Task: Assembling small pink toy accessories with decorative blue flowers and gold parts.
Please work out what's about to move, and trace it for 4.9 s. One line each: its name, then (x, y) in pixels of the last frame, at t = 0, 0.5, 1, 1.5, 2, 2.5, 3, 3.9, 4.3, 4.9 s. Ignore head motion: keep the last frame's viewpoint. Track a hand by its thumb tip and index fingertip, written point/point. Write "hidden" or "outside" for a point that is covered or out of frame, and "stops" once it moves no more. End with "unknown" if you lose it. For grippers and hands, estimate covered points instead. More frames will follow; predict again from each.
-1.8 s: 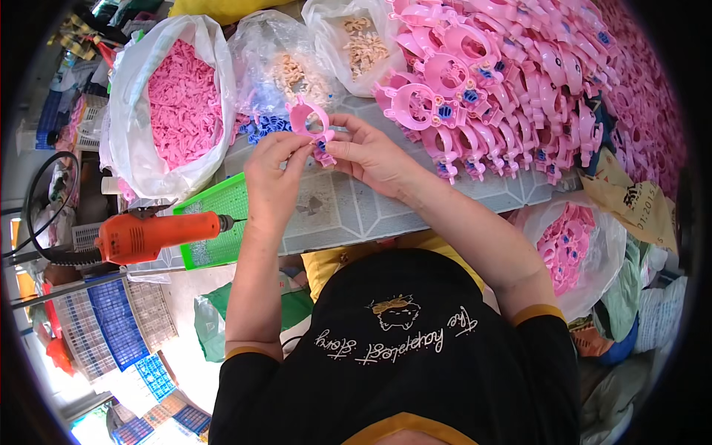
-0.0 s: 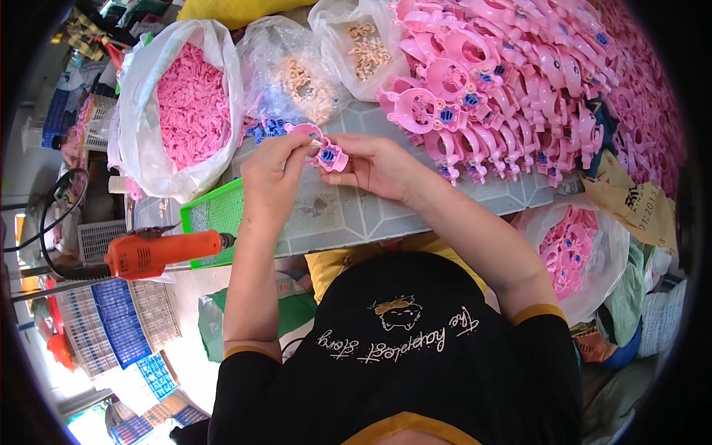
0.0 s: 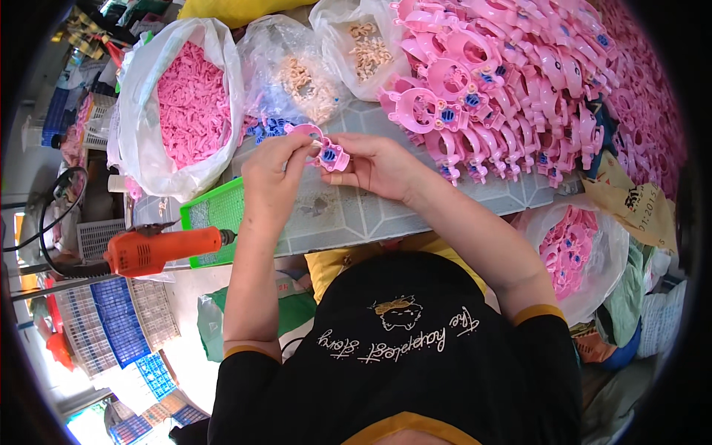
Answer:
pink ring-shaped toy frame: (319, 148) (323, 152) (330, 162) (329, 164) (331, 156) (333, 140) (332, 145) (347, 227) (336, 203) (342, 187)
small pink plastic piece: hidden hidden hidden hidden hidden hidden (289, 127) (348, 184) (343, 169) (329, 173)
left hand: (305, 149)/(306, 138) (312, 154)/(316, 142) (316, 158)/(316, 149) (315, 163)/(314, 150) (201, 143)/(202, 136) (198, 139)/(197, 138) (277, 131)/(285, 123) (334, 193)/(340, 178) (322, 165)/(324, 156) (216, 132)/(217, 129)
right hand: (341, 137)/(317, 142) (342, 136)/(319, 146) (344, 137)/(328, 157) (337, 143)/(318, 151) (331, 160)/(329, 159) (333, 142)/(328, 146) (335, 170)/(336, 149) (361, 220)/(360, 215) (362, 201)/(347, 185) (364, 197)/(353, 173)

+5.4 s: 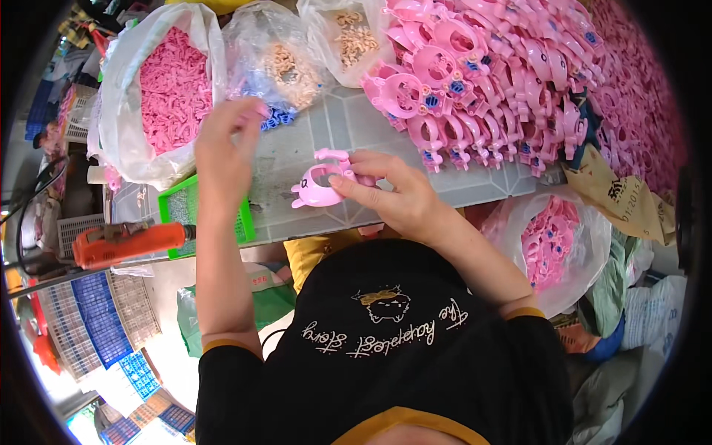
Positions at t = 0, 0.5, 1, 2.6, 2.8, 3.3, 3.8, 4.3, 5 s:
pink ring-shaped toy frame: (327, 185) (339, 184) (343, 179) hidden hidden hidden hidden hidden hidden
pink ring-shaped toy frame: hidden hidden hidden hidden hidden hidden (564, 130) (315, 131) (308, 126)
small pink plastic piece: (263, 110) (338, 163) (335, 157) hidden hidden hidden hidden hidden hidden
left hand: (252, 120)/(253, 109) (326, 184)/(336, 166) (326, 184)/(333, 168) (331, 175)/(333, 167) (325, 176)/(326, 167) (344, 184)/(347, 175) (256, 128)/(259, 118) (264, 128)/(260, 127) (301, 143)/(283, 128)
right hand: (357, 191)/(337, 177) (359, 207)/(338, 194) (357, 204)/(340, 187) (511, 49)/(523, 39) (600, 84)/(609, 72) (610, 143)/(613, 136) (575, 149)/(582, 112) (318, 140)/(307, 118) (314, 144)/(303, 114)

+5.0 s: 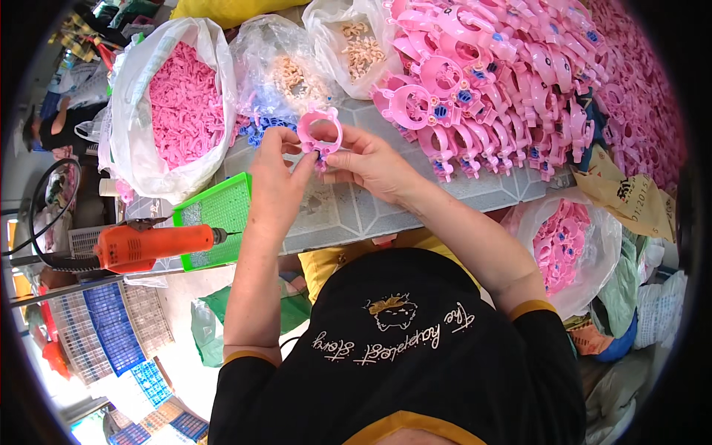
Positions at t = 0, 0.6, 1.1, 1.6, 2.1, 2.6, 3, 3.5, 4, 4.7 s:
pink ring-shaped toy frame: (320, 138) (320, 139) (322, 135) (321, 136) (321, 131) (319, 133) (322, 153) (326, 159) (321, 153) (324, 143)
blue plastic flower: (318, 160) (326, 154) (328, 150) (326, 150) (326, 146) (326, 148) (322, 158) (324, 160) (320, 159) (328, 151)
left hand: (314, 155)/(295, 141) (271, 90)/(269, 79) (291, 81)/(288, 76) (310, 149)/(309, 138) (311, 149)/(308, 139) (313, 149)/(314, 138) (316, 85)/(323, 70) (353, 63)/(353, 59) (347, 47)/(348, 38) (328, 80)/(323, 73)
right hand: (327, 156)/(315, 127) (330, 141)/(322, 127) (334, 133)/(320, 119) (335, 136)/(322, 116) (334, 136)/(324, 114) (335, 135)/(324, 114) (328, 142)/(315, 127) (326, 141)/(313, 133) (326, 142)/(314, 134) (336, 137)/(318, 126)

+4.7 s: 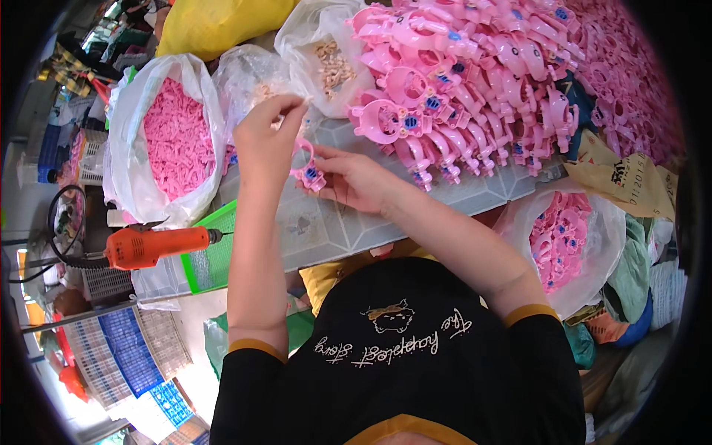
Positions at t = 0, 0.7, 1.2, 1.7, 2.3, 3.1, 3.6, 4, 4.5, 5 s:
pink ring-shaped toy frame: (307, 166) (299, 173) (307, 180) (307, 181) (313, 175) (321, 156) (344, 234) (343, 242) (328, 193) (336, 185)
small pink plastic piece: hidden hidden hidden hidden hidden (225, 134) (334, 184) (341, 196) (316, 180) (323, 167)
small gold plastic part: (306, 103) (299, 169) hidden hidden hidden hidden hidden hidden hidden hidden
left hand: (299, 107)/(295, 100) (292, 175)/(293, 167) (297, 180)/(298, 173) (298, 179)/(298, 170) (190, 166)/(187, 161) (206, 143)/(204, 132) (325, 200)/(324, 184) (329, 205)/(333, 192) (229, 144)/(230, 139) (195, 169)/(194, 169)
right hand: (316, 159)/(300, 150) (315, 158)/(298, 163) (316, 161)/(302, 169) (313, 166)/(302, 167) (311, 189)/(315, 177) (317, 176)/(322, 157) (364, 220)/(359, 215) (359, 225)/(356, 223) (341, 213)/(335, 175) (357, 193)/(344, 164)

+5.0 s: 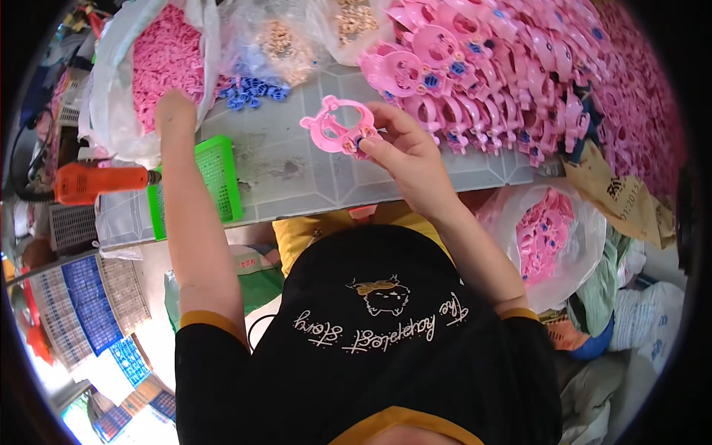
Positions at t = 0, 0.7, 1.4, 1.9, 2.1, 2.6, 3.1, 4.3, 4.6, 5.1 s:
pink ring-shaped toy frame: (342, 128) (354, 168) (367, 158) (347, 143) (386, 82) outside outside hidden hidden hidden
pink toy frame with blue flower: hidden hidden hidden hidden hidden hidden hidden (378, 22) (370, 11) outside
left hand: (180, 101)/(179, 102) (336, 157)/(349, 138) (343, 161)/(357, 143) (285, 119)/(281, 101) (296, 134)/(298, 125) (315, 146)/(317, 139) (317, 148)/(318, 138) (371, 35)/(358, 5) (334, 9)/outside outside
right hand: (363, 140)/(354, 108) (370, 184)/(349, 166) (372, 180)/(356, 160) (373, 153)/(365, 132) (408, 112)/(413, 81) outside (492, 10)/outside (497, 69)/(504, 45) (496, 98)/(497, 74) (427, 176)/(418, 157)

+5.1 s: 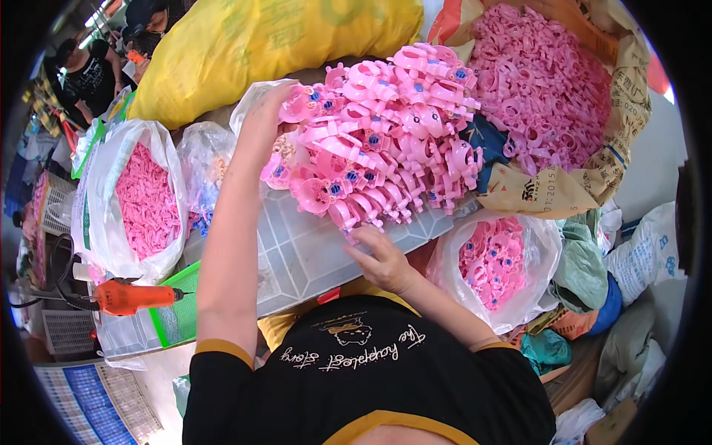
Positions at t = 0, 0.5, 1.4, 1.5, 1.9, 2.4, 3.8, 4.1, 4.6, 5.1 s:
pink toy frame with blue flower: (276, 171) (276, 171) (280, 168) (279, 165) (323, 117) (315, 121) (301, 123) stops
pink ring-shaped toy frame: hidden hidden hidden hidden hidden hidden (278, 257) (251, 235) (260, 223) (258, 216)
left hand: (280, 88)/(290, 82) (293, 103)/(269, 86) (265, 173)/(270, 156) (266, 171)/(271, 155) (308, 116)/(321, 101) (298, 123)/(311, 103) (274, 248)/(268, 228) (227, 230)/(225, 225) (225, 231)/(217, 228) (256, 238)/(254, 227)
right hand: (361, 257)/(346, 247) (359, 255)/(345, 243) (361, 252)/(348, 239) (362, 251)/(348, 239) (359, 256)/(347, 240) (353, 256)/(343, 240) (307, 267)/(286, 259) (260, 240)/(247, 229) (271, 227)/(264, 217) (267, 231)/(263, 216)

